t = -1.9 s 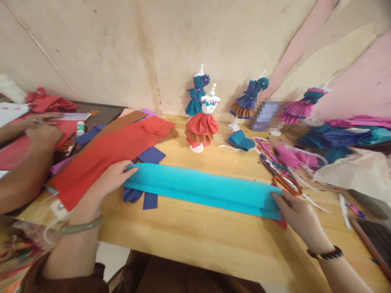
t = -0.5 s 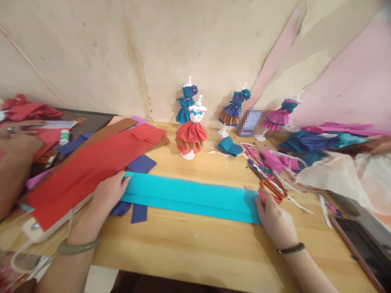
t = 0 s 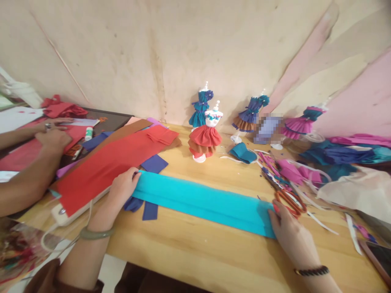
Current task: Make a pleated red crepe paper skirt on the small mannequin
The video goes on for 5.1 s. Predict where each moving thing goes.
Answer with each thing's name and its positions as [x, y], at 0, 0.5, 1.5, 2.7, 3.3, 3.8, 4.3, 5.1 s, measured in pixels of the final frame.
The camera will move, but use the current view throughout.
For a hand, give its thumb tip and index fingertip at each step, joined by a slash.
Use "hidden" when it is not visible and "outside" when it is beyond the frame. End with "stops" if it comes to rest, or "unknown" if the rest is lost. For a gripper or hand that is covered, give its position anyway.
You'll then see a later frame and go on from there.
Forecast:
long turquoise crepe paper strip: [202, 203] [204, 204] [204, 204] [209, 205] [211, 207] stops
left hand: [139, 173]/[138, 173] [140, 173]/[139, 173] [139, 173]/[142, 168] [177, 187]/[177, 186] [171, 183]/[174, 181] [169, 182]/[171, 178] [167, 182]/[167, 184] [156, 177]/[160, 176]
right hand: [271, 210]/[274, 203] [275, 212]/[276, 205] [275, 212]/[273, 208] [187, 217]/[187, 207] stops

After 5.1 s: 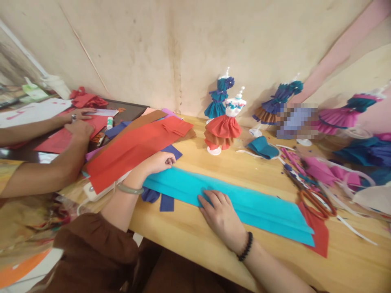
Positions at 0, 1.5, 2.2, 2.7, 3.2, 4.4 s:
long turquoise crepe paper strip: [224, 200] [222, 198] [212, 191] [218, 196] [222, 199] [219, 196]
left hand: [170, 166]/[174, 165] [161, 162]/[162, 165] [198, 208]/[203, 186] [198, 210]/[203, 188] [177, 199]/[178, 177] [162, 189]/[165, 178]
right hand: [201, 207]/[199, 198] [201, 206]/[199, 198] [201, 205]/[199, 197] [238, 229]/[237, 206] [250, 237]/[247, 212] [282, 229]/[267, 213]

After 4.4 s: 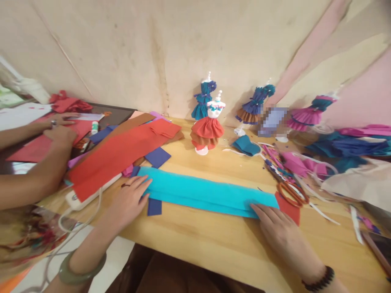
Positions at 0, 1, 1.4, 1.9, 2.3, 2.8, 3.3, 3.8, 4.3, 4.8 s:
long turquoise crepe paper strip: [206, 195] [220, 179] [220, 158] [197, 176] [197, 178] [198, 180] [197, 176] stops
left hand: [151, 192]/[154, 181] [154, 164]/[161, 165] [166, 132]/[172, 130] [178, 154]/[174, 147] [182, 159]/[174, 147] [192, 164]/[185, 150] [199, 173]/[190, 157] [198, 173]/[189, 157] [196, 172]/[190, 155] [191, 169]/[198, 158]
right hand: [263, 220]/[251, 207] [293, 197]/[279, 191] [279, 202]/[272, 193] [223, 221]/[214, 213] [216, 240]/[211, 216] [215, 240]/[210, 213] [210, 230]/[206, 205] [222, 204]/[218, 193] [223, 191]/[220, 187] [219, 189]/[216, 191]

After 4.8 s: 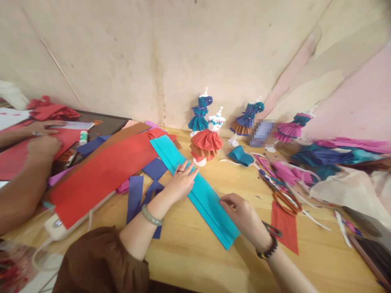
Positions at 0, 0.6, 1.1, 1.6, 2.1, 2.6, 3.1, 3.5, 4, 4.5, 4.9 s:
long turquoise crepe paper strip: [195, 189] [196, 188] [203, 185] [208, 186] [208, 183] [209, 183] [209, 179] [208, 179] [209, 188] [224, 197] [220, 198]
left hand: [191, 181]/[198, 170] [182, 182]/[188, 188] [184, 187]/[187, 194] [196, 195]/[196, 200] [192, 190]/[196, 196] [201, 182]/[206, 168] [215, 202]/[218, 196] [213, 213]/[217, 203] [218, 225]/[221, 206] [204, 183]/[206, 173] [175, 153]/[175, 146]
right hand: [222, 202]/[219, 205] [223, 208]/[217, 208] [237, 201]/[231, 193] [230, 237]/[228, 213] [254, 229]/[243, 223] [257, 218]/[254, 211] [257, 222]/[257, 208] [257, 221]/[257, 207] [244, 211]/[242, 213] [269, 215]/[267, 214] [233, 210]/[229, 202]

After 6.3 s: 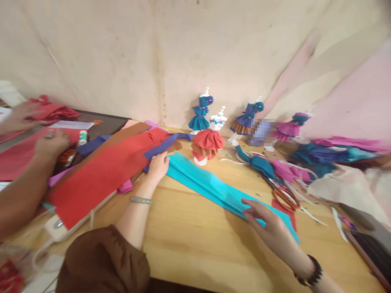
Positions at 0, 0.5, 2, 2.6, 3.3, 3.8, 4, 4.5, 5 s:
long turquoise crepe paper strip: [224, 194] [213, 191] [219, 196] [217, 195] [218, 195] [220, 196] stops
left hand: [167, 157]/[167, 153] [165, 159]/[161, 157] [162, 167]/[156, 160] [160, 169]/[154, 158] [159, 170]/[153, 158] [160, 168]/[154, 158] [161, 169]/[154, 159] [196, 189]/[196, 182] [196, 197]/[192, 178]
right hand: [247, 213]/[240, 202] [296, 221]/[292, 214] [290, 219]/[289, 211] [289, 219]/[284, 212] [290, 220]/[285, 213] [211, 214]/[210, 194] [199, 213]/[199, 193] stops

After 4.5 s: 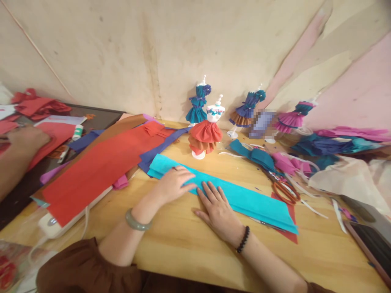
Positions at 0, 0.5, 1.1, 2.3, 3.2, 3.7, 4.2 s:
long turquoise crepe paper strip: [220, 191] [220, 191] [216, 190] [211, 187] [213, 187] [221, 194] [211, 189]
small black thread snips: [266, 225] [266, 225] [266, 225] hidden [264, 223] [274, 222] [250, 174]
left hand: [193, 184]/[193, 176] [193, 192]/[190, 173] unknown
right hand: [194, 211]/[196, 190] [195, 211]/[196, 190] [203, 212]/[202, 190] [244, 230]/[253, 210] [274, 231]/[265, 227] [276, 226]/[274, 222] [253, 174]/[250, 174]

